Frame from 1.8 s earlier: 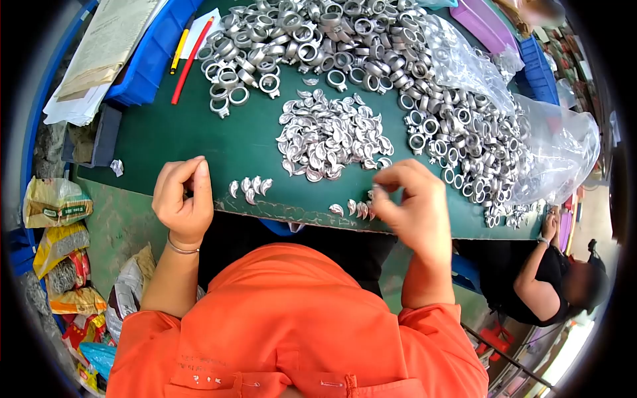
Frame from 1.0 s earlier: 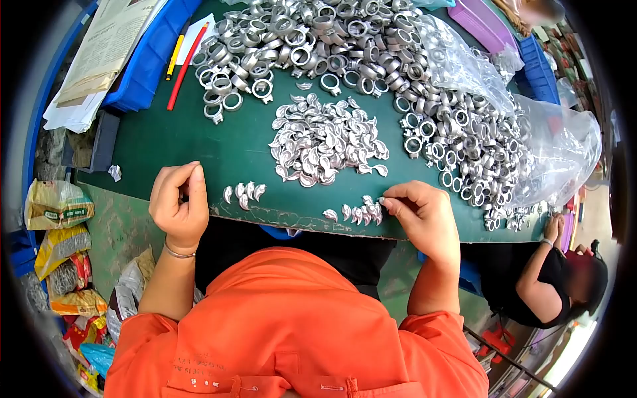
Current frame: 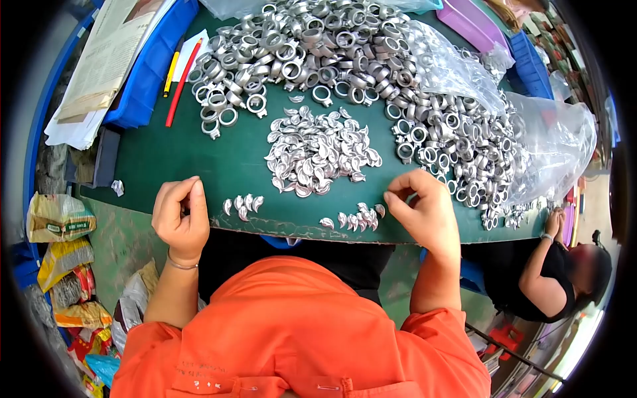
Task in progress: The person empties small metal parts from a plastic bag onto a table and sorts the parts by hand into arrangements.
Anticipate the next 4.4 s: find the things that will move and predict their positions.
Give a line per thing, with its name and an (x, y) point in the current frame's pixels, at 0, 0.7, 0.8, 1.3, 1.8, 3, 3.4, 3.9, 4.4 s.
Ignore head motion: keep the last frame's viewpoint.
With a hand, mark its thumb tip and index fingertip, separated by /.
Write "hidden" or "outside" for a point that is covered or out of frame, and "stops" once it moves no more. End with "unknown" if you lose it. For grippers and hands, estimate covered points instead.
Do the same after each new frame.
small silver leaf-shaped part: (357, 177) (357, 177) (357, 177) (357, 177) (363, 182) hidden (226, 207) (229, 199) (229, 199)
small silver leaf-shaped part: hidden (368, 186) (370, 189) (379, 208) hidden hidden hidden hidden hidden
right hand: (388, 198)/(392, 191) (373, 188)/(373, 181) (389, 179)/(388, 172) (385, 202)/(388, 197) (366, 185)/(368, 179) (356, 192)/(357, 185) (229, 209)/(224, 200) (295, 211)/(278, 198) (287, 215)/(288, 206)

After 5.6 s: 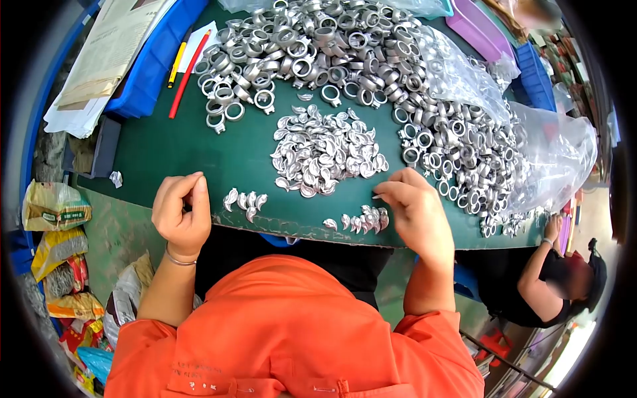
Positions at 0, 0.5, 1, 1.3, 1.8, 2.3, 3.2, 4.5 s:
small silver leaf-shaped part: (377, 196) (380, 185) (392, 202) (389, 209) hidden hidden hidden hidden
right hand: (387, 195)/(382, 186) (381, 186)/(384, 183) (399, 200)/(400, 193) (396, 205)/(398, 200) (382, 178)/(384, 172) (390, 187)/(388, 180) (371, 192)/(377, 185) (348, 189)/(339, 181)

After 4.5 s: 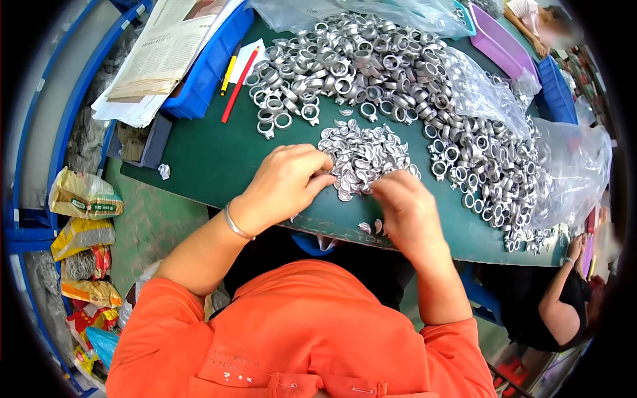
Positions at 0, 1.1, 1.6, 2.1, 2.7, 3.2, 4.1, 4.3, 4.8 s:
small silver leaf-shaped part: hidden hidden hidden hidden hidden (320, 202) (311, 212) (286, 214) hidden

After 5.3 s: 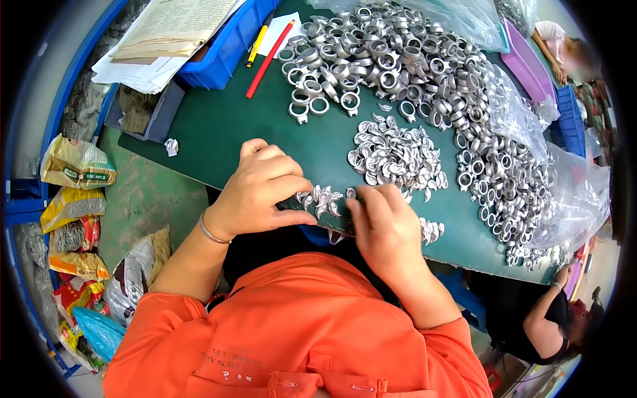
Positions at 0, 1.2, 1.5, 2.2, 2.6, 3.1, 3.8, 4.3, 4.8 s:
small silver leaf-shaped part: hidden hidden hidden (372, 189) (372, 195) (372, 213) hidden hidden hidden
small silver leaf-shaped part: hidden hidden hidden hidden hidden hidden (380, 181) (375, 203) hidden
right hand: (357, 203)/(361, 194) (364, 217)/(363, 208) (364, 212)/(363, 203) (389, 206)/(381, 192) (382, 204)/(382, 194) (395, 219)/(393, 205) (384, 190)/(382, 180) (396, 202)/(391, 193) (413, 216)/(417, 210)

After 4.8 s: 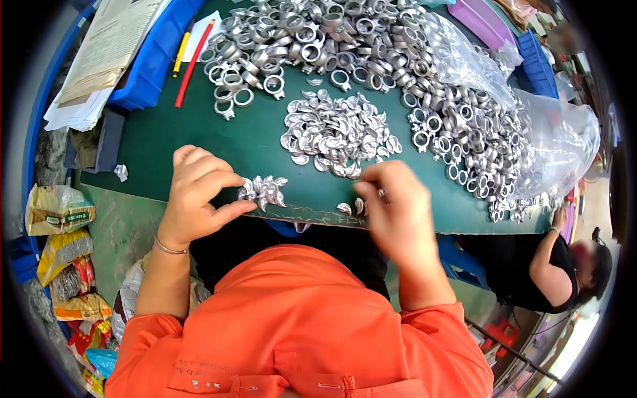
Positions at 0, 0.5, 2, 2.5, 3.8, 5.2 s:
small silver leaf-shaped part: hidden hidden (376, 176) (278, 197) hidden hidden
right hand: (364, 190)/(366, 182) (386, 168)/(388, 161) (392, 170)/(396, 160) (292, 199)/(288, 191) (353, 192)/(356, 186) (399, 170)/(400, 165)

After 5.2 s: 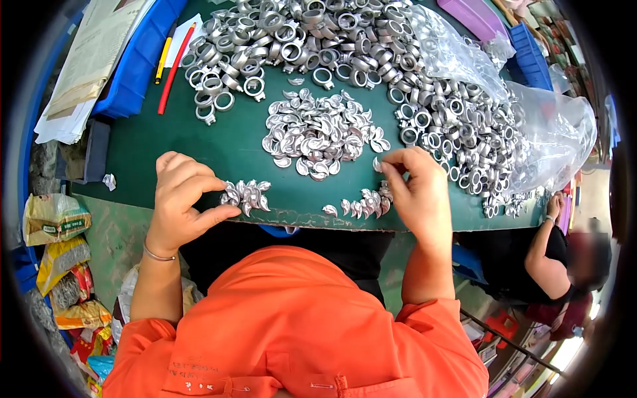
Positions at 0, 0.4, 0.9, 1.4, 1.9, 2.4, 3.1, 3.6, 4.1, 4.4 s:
small silver leaf-shaped part: (377, 165) (381, 167) (385, 197) hidden hidden hidden hidden hidden hidden hidden
small silver leaf-shaped part: hidden hidden hidden hidden hidden (284, 174) (229, 204) hidden hidden hidden
right hand: (386, 168)/(387, 163) (398, 165)/(395, 159) (389, 199)/(392, 189) (381, 169)/(376, 164) (360, 173)/(370, 168) (290, 182)/(287, 175) (242, 206)/(240, 199) (311, 185)/(302, 178) (298, 202)/(276, 187) (294, 193)/(279, 188)

